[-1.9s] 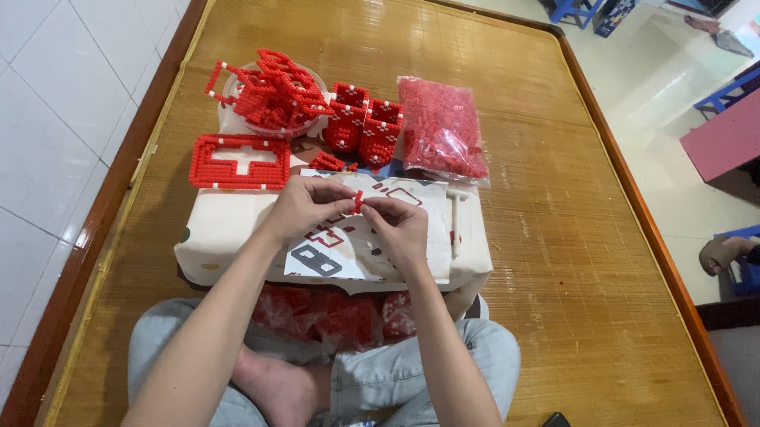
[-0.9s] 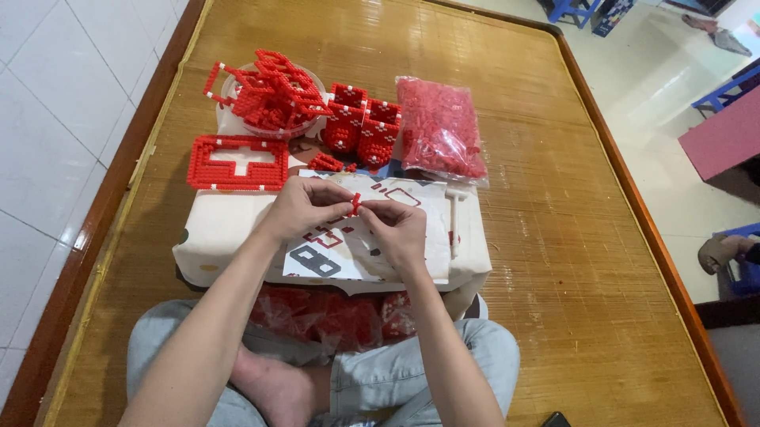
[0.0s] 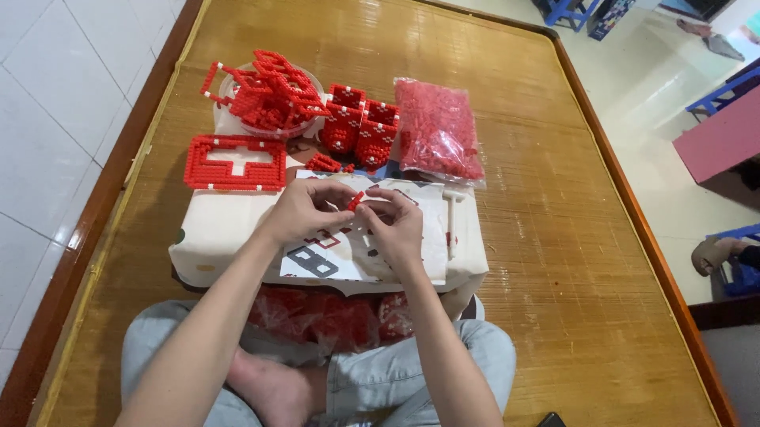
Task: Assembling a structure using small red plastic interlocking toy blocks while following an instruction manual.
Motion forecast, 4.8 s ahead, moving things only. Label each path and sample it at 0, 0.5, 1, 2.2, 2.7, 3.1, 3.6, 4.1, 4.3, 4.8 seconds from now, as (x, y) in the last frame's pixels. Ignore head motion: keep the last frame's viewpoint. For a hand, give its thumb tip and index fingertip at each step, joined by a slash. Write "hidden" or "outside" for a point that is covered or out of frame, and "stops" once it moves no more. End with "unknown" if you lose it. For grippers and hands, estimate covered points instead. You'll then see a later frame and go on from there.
left hand: (352, 223)/(357, 200) (351, 221)/(354, 204) (353, 215)/(356, 202) (353, 212)/(355, 209) (352, 213)/(356, 208) (351, 214)/(355, 206) (351, 208)/(354, 193) (349, 208)/(351, 200) stops
right hand: (357, 208)/(364, 192) (361, 211)/(364, 198) (357, 212)/(358, 200) (361, 211)/(354, 210) stops

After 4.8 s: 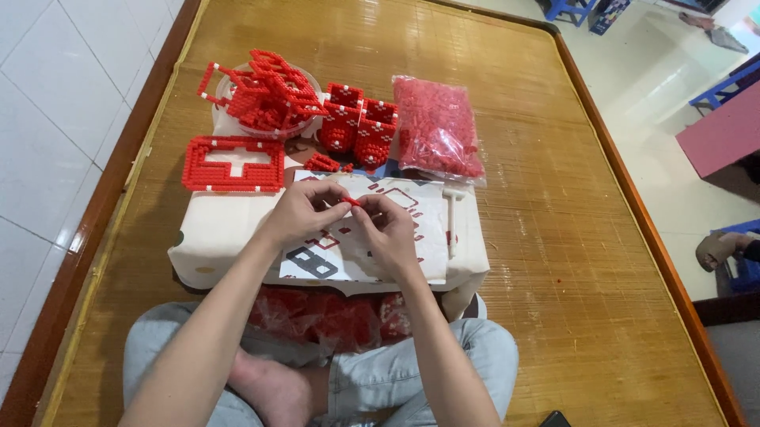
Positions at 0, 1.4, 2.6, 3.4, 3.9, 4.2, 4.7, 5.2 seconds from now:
small white plastic hammer: (451, 216) (451, 216) (451, 216) (451, 216) (452, 210) (460, 210) (367, 210) (369, 208)
right hand: (354, 211)/(352, 205) (354, 212)/(351, 207) (356, 211)/(354, 206) (379, 198)/(378, 186) (445, 220)/(455, 211) (457, 217)/(462, 200) (374, 229)/(370, 204) (381, 229)/(375, 202)

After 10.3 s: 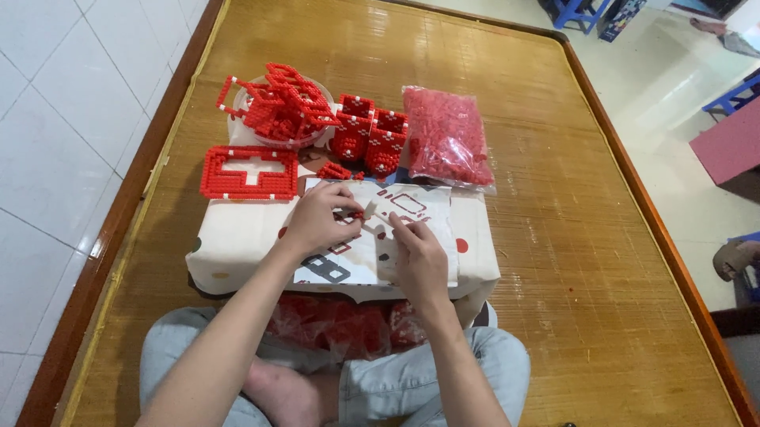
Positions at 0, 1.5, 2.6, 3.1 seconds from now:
small white plastic hammer: (384, 219) (463, 226) stops
right hand: (397, 232)/(389, 212) (454, 300)/(457, 294) (420, 334)/(411, 325) (410, 336)/(412, 329)

